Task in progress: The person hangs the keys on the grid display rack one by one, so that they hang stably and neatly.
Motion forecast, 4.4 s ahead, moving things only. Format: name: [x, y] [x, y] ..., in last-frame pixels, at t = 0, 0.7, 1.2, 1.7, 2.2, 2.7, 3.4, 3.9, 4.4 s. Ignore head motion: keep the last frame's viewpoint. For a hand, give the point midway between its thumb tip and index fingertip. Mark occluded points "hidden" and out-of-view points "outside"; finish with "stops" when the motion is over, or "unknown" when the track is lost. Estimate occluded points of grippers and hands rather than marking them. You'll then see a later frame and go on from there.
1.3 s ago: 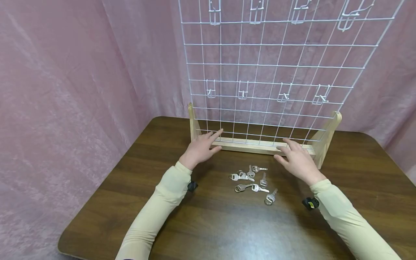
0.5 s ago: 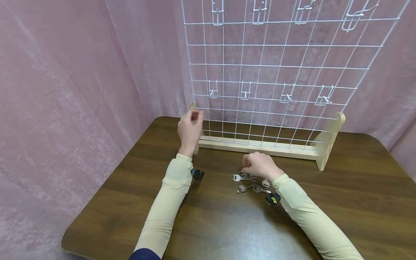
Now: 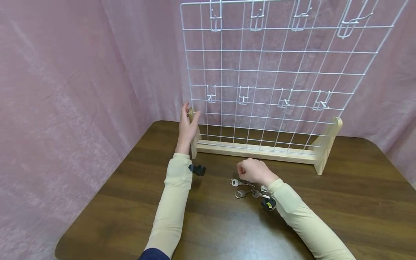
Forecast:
silver key with ring: [245, 176] [246, 170] [243, 164] [242, 155] [239, 151] [245, 144] [254, 115] [247, 106] [240, 96]
right hand: [240, 175] [244, 166] [244, 160] [244, 153] [240, 148] [246, 136] [255, 105] [248, 93] [242, 84]

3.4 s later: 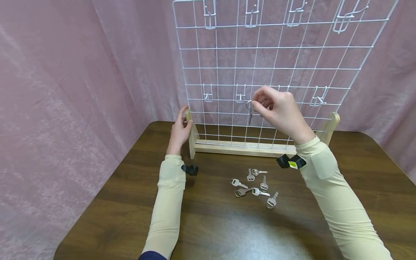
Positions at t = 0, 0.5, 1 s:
silver key with ring: [250, 113] [243, 104] [236, 94]
right hand: [252, 103] [244, 91] [238, 81]

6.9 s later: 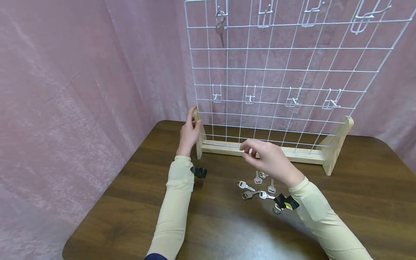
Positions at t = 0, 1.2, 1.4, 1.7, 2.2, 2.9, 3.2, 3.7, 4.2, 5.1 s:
silver key with ring: [246, 186] [246, 186] [246, 186] [246, 186] [246, 185] [246, 186] [246, 186] [251, 182] [253, 168] [259, 152]
right hand: [240, 151] [237, 175] [238, 177] [241, 180] [242, 180] [239, 180] [240, 180] [245, 173] [252, 165] [257, 150]

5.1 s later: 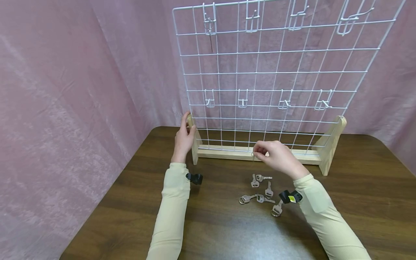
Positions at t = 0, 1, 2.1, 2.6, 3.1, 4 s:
silver key with ring: [254, 155] [257, 152] [260, 149] [261, 137] [264, 119] [268, 87]
right hand: [252, 153] [255, 146] [259, 140] [259, 128] [262, 108] [270, 71]

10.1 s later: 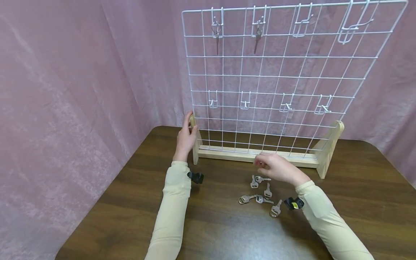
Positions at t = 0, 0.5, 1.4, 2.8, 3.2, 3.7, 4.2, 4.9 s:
silver key with ring: [262, 179] [262, 179] [262, 181] [267, 180] [270, 178] [266, 171] [266, 173] [271, 166]
right hand: [254, 168] [258, 177] [258, 181] [260, 175] [263, 171] [263, 166] [262, 164] [267, 160]

